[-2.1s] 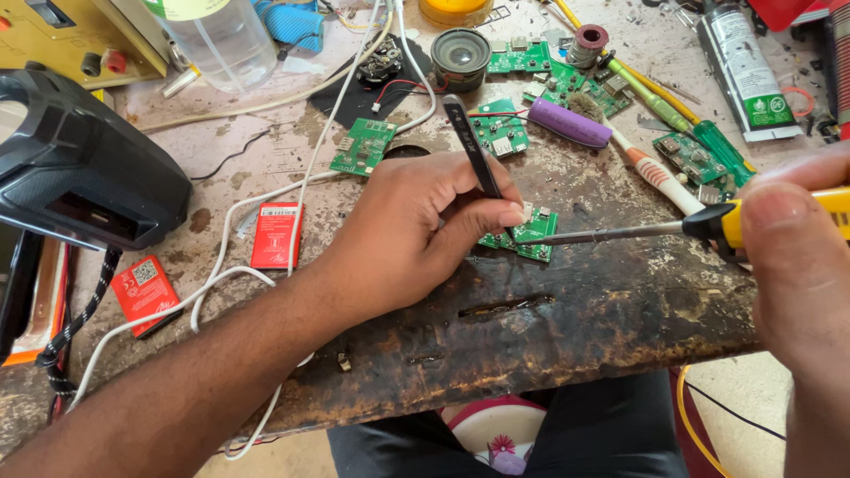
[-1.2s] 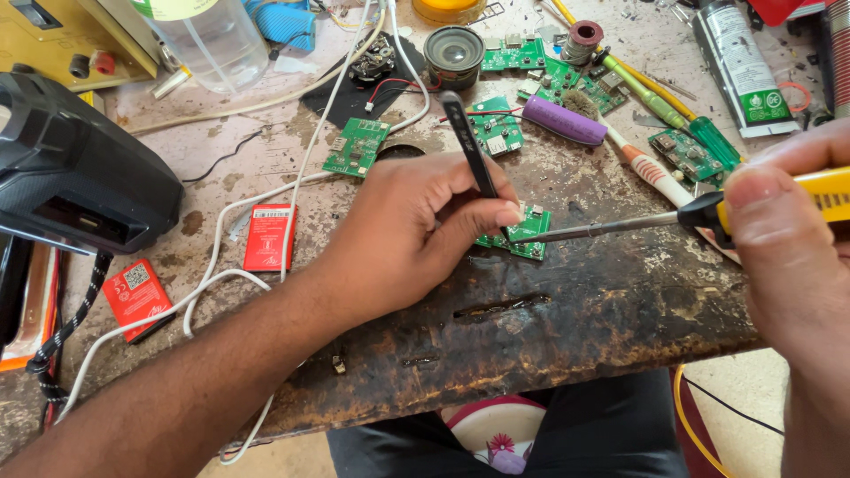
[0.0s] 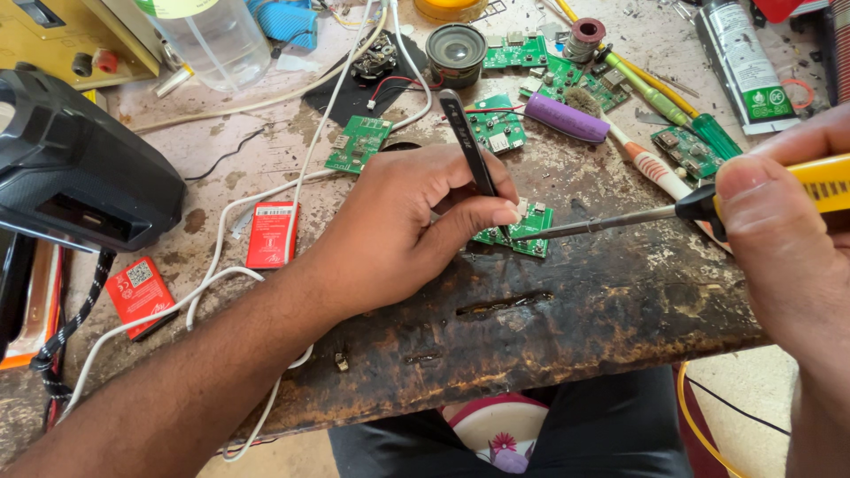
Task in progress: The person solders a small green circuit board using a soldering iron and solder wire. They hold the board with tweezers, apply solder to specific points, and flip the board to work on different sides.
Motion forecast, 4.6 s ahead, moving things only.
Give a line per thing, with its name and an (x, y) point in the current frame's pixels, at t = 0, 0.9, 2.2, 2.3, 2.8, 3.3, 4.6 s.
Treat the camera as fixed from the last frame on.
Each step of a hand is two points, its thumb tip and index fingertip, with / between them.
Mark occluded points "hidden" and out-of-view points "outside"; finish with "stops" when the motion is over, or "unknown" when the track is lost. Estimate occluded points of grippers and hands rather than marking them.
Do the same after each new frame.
yellow soldering iron: (713, 203) (719, 205) (717, 202) (717, 202) (711, 204) (736, 224) (743, 217)
right hand: (723, 165)/(750, 185) (729, 173)/(757, 185) (725, 170)/(756, 187) (730, 172)/(755, 183) (729, 174)/(751, 189) (782, 182)/(778, 202) (790, 173)/(776, 191)

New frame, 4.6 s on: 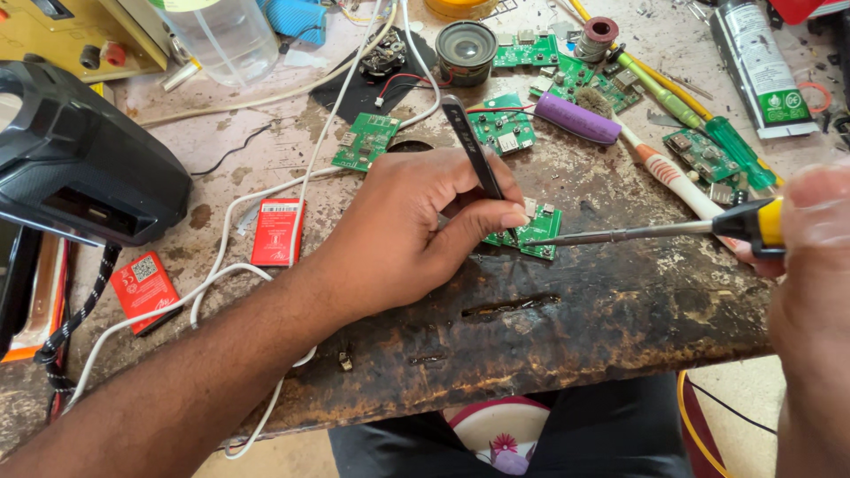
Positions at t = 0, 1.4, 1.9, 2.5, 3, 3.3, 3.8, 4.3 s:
yellow soldering iron: (752, 223) (753, 214) (732, 215) (729, 213) (804, 210) (803, 171) (614, 169) (810, 125)
black tweezers: (478, 162) (479, 165) (478, 161) (479, 157) (463, 122) (428, 90) (438, 95) (481, 149)
small green circuit board with ports and buttons: (529, 230) (528, 229) (527, 230) (528, 229) (519, 222) (519, 222) (520, 223) (501, 242)
left hand: (512, 219)/(511, 198) (510, 216)/(508, 200) (512, 217)/(509, 201) (516, 211)/(511, 200) (497, 174)/(484, 174) (456, 125)/(458, 141) (467, 137)/(451, 160) (491, 276)/(448, 213)
right hand: (801, 180)/(786, 197) (802, 174)/(793, 179) (778, 183)/(780, 186) (770, 169)/(771, 183) outside/(802, 201) (722, 247)/(742, 219) (523, 273)/(582, 190) outside/(830, 116)

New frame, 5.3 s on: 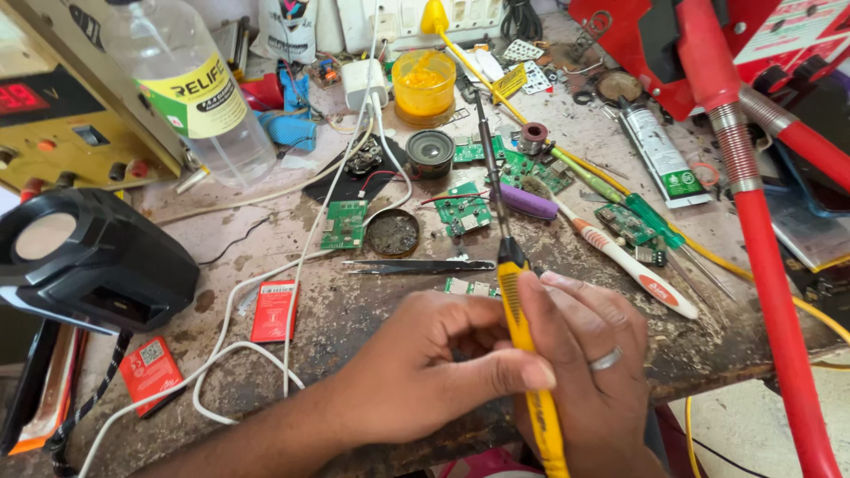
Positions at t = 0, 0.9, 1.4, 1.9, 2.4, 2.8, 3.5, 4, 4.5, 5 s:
yellow soldering iron: (514, 276) (465, 260) (474, 269) (477, 271) (473, 268) (472, 269) (463, 271) stops
small metal blade: hidden hidden (650, 76) (601, 94) (565, 107) (567, 95) (576, 89) (564, 85) (559, 103) (592, 80)
left hand: (538, 380)/(537, 376) (447, 270)/(475, 296) (459, 280)/(471, 317) (459, 279)/(469, 325) (448, 272)/(463, 335) (461, 278)/(465, 337) (463, 287)/(446, 348) (449, 278)/(448, 349) (470, 289)/(456, 340) (487, 307)/(469, 330)
right hand: (510, 336)/(535, 280) (591, 189)/(577, 174) (651, 88)/(662, 58) (614, 97)/(612, 105) (586, 120)/(593, 114) (586, 109)/(589, 105) (587, 100)/(589, 108) (584, 103)/(583, 101) (581, 114)/(583, 104) (605, 88)/(609, 80)

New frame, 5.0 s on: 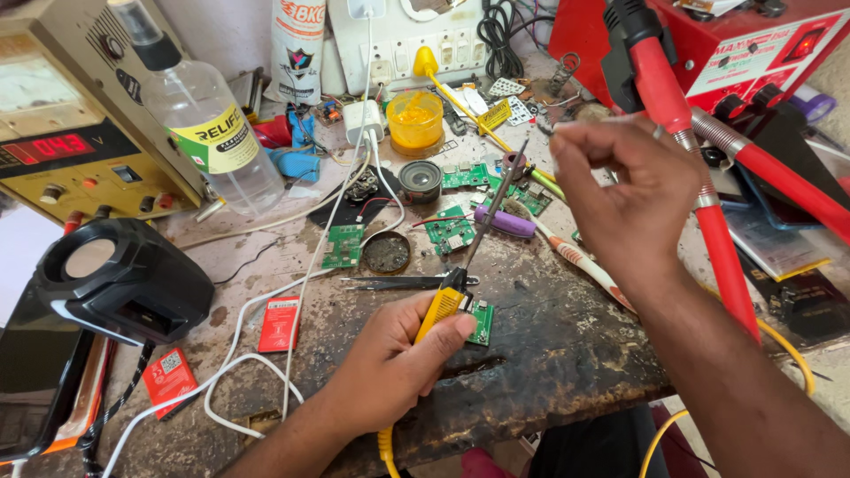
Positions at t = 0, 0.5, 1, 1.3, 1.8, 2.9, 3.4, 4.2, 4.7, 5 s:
yellow soldering iron: (449, 295) (451, 290) (457, 294) (460, 295) (460, 294) (508, 243) (640, 209) (520, 91) (525, 68) (569, 54)
solder wire spool: (513, 166) (513, 166) (513, 166) (513, 166) (513, 166) (513, 166) (496, 148) (461, 110) (432, 172) (429, 184)
small metal blade: (546, 129) (578, 112) (551, 128) (564, 144) (551, 165) hidden hidden hidden hidden hidden
left hand: (467, 324)/(453, 346) (454, 305)/(455, 334) (475, 326)/(446, 328) (474, 326)/(438, 328) (473, 326)/(434, 321) (484, 251)/(496, 265) (535, 172)/(534, 137) (468, 127)/(465, 97) (433, 188)/(446, 156) (427, 204)/(433, 155)
right hand: (557, 135)/(560, 128) (587, 132)/(594, 113) (566, 137)/(570, 128) (576, 149)/(580, 140) (561, 173)/(563, 164) (495, 290)/(498, 252) (582, 241)/(597, 218) (476, 132)/(504, 115) (499, 103)/(510, 98) (512, 76)/(545, 63)

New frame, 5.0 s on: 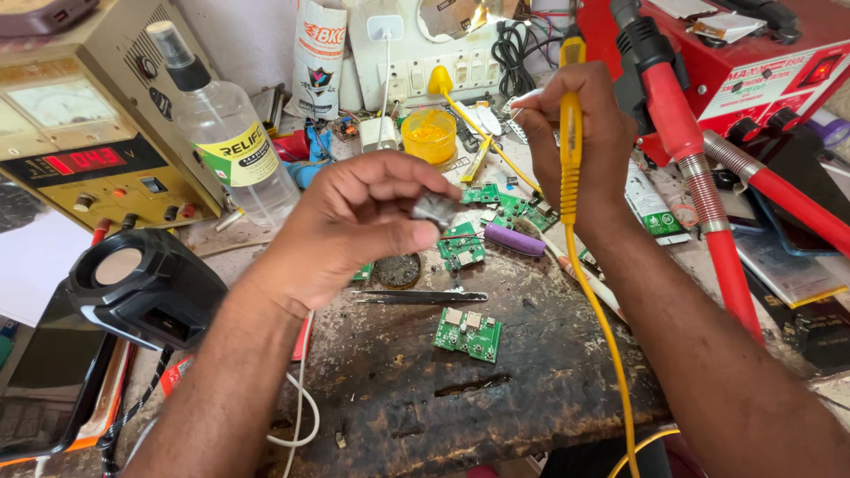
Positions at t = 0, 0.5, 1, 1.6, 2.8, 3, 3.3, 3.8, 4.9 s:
yellow soldering iron: (571, 86) (474, 148) (493, 131) (480, 149) (495, 161) (553, 139) (559, 177) (536, 136) (527, 195)
black tweezers: (422, 297) (422, 297) (422, 297) (422, 297) (422, 297) (422, 297) (422, 297) (422, 297) (403, 305)
solder wire spool: (434, 208) (345, 131) (401, 141) (428, 217) (415, 235) stops
green circuit board with wired purple battery: (486, 243) (486, 243) (486, 243) (486, 243) (482, 250) (505, 250) stops
left hand: (432, 227)/(439, 181) (365, 155)/(344, 118) (409, 165)/(391, 133) (436, 236)/(439, 204) (426, 250)/(417, 227) (432, 254)/(412, 223) (363, 225)/(356, 218) (405, 366)/(393, 339) (374, 318)/(366, 294)
right hand: (516, 105)/(547, 95) (453, 203)/(458, 189) (453, 177)/(478, 161) (453, 211)/(467, 188) (481, 227)/(470, 178) (529, 181)/(542, 126) (617, 156)/(589, 166) (581, 168)/(589, 144) (577, 162)/(572, 178)

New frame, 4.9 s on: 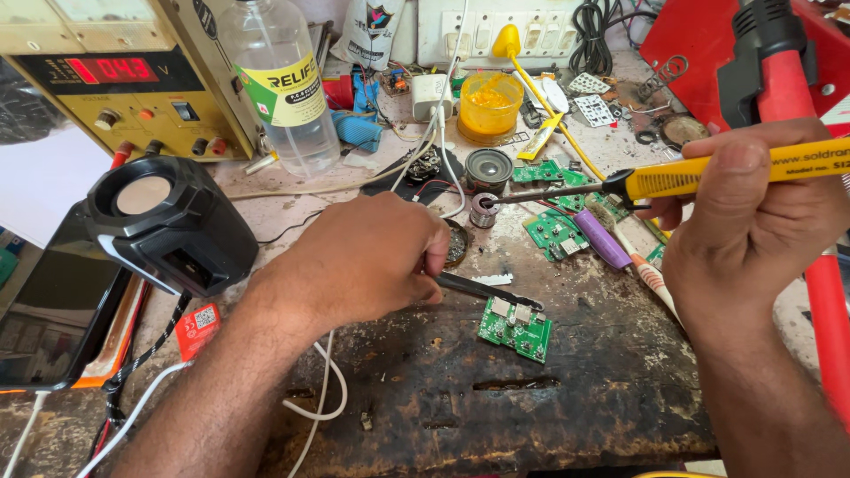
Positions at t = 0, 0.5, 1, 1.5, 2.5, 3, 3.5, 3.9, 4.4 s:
yellow soldering iron: (644, 182) (643, 182) (646, 182) (643, 181) (831, 337) (811, 376) (747, 360) (734, 363) (700, 347)
black tweezers: (475, 288) (481, 289) (480, 281) (483, 288) (496, 261) (485, 267) stops
left hand: (433, 295)/(426, 267) (439, 289)/(453, 261) (436, 276)/(445, 264) (440, 282)/(439, 264) (517, 311)/(523, 285) (507, 325)/(500, 308) (510, 328)/(504, 311) stops
right hand: (737, 150)/(701, 168) (739, 154)/(695, 164) (741, 148)/(700, 167) (735, 147)/(690, 162) outside/(823, 358) outside/(806, 388) (819, 353)/(783, 353) (814, 361)/(773, 361) (781, 342)/(748, 346)

